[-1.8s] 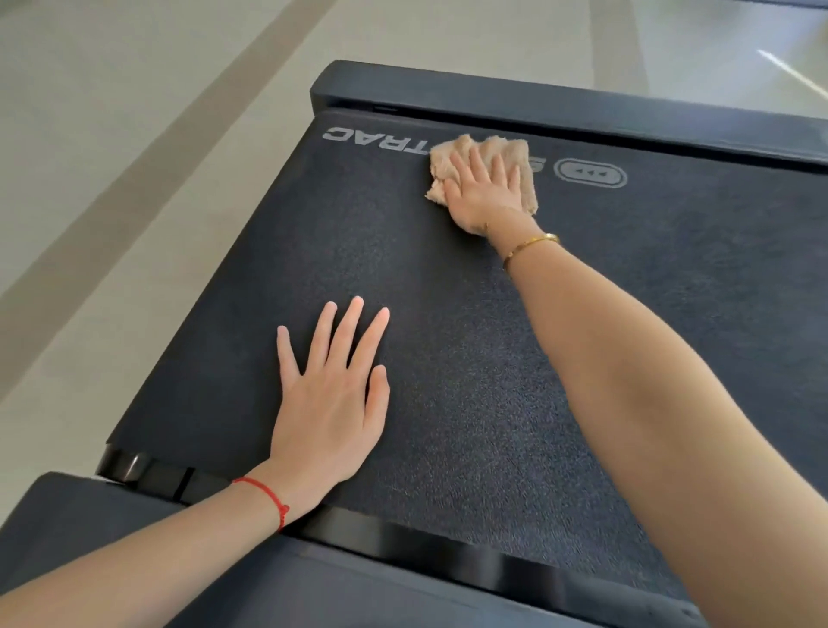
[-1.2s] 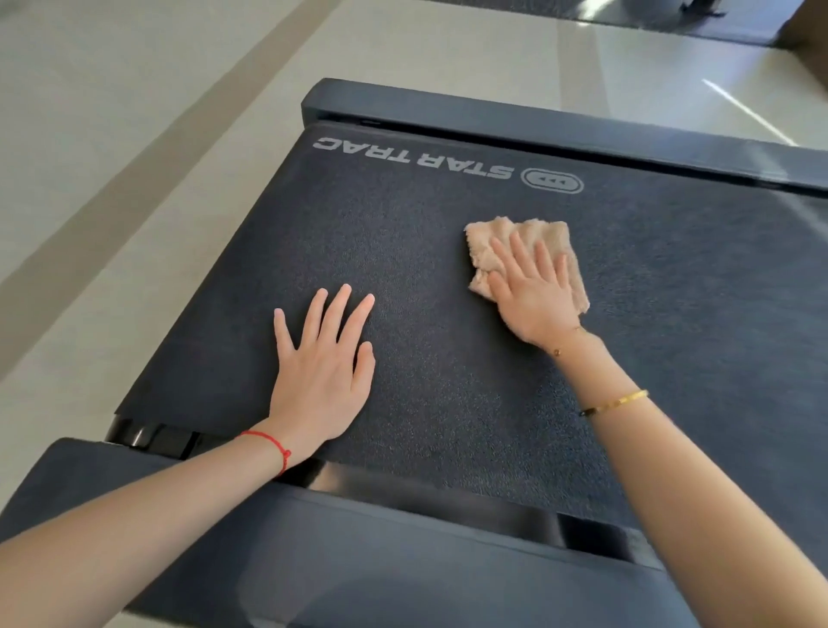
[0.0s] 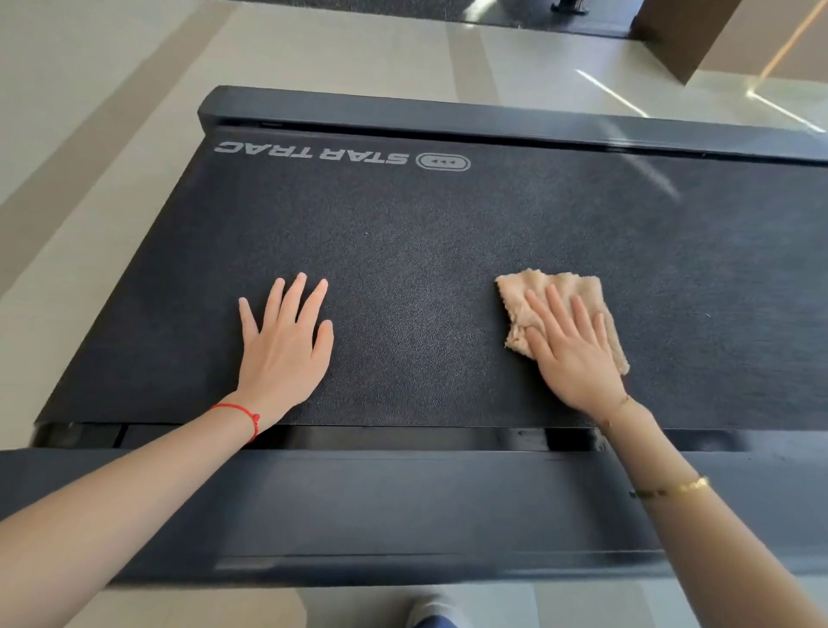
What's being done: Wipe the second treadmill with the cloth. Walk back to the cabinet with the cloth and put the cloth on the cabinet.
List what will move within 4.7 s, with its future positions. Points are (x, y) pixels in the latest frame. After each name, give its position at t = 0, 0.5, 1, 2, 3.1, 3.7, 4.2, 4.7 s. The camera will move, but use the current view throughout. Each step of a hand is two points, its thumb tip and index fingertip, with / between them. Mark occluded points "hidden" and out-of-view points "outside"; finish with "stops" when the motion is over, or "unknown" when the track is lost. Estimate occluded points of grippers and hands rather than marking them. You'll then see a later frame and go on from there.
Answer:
beige cleaning cloth: (561, 320) (422, 300) (412, 316) (336, 292) hidden hidden hidden hidden
left hand: (322, 321)/(317, 279) (315, 320)/(307, 280) (314, 327)/(306, 284) (205, 310)/(209, 295) unknown
right hand: (532, 328)/(532, 290) (398, 319)/(390, 280) (417, 326)/(451, 272) (341, 284)/(343, 276) unknown

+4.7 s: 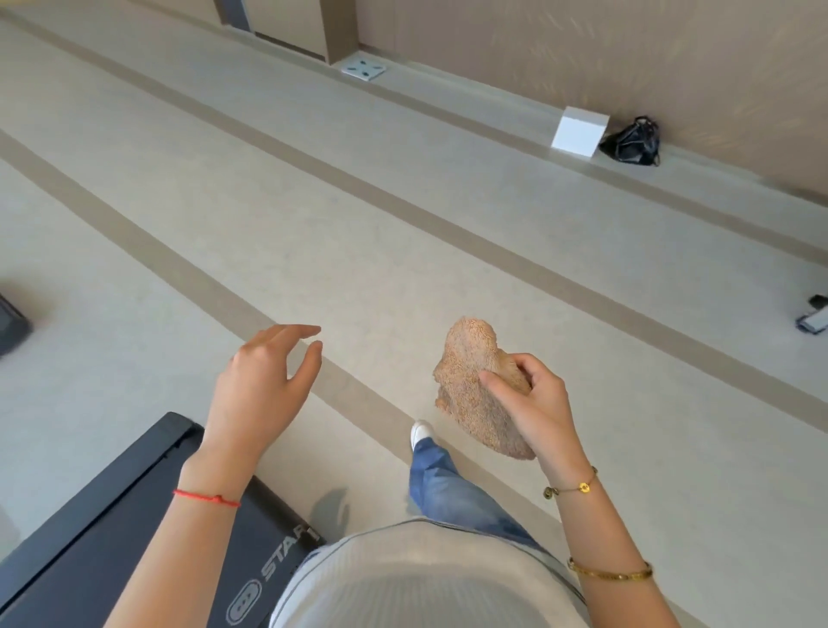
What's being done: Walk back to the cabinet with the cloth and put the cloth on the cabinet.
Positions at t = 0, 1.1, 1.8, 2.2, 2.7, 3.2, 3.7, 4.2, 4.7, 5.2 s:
beige cleaning cloth: (481, 387) (344, 56) outside outside outside outside outside outside outside outside
left hand: (314, 344)/(315, 329) (249, 46)/(250, 44) outside outside outside outside outside outside outside outside
right hand: (479, 373)/(489, 367) (343, 47)/(347, 47) outside outside outside outside outside outside outside outside

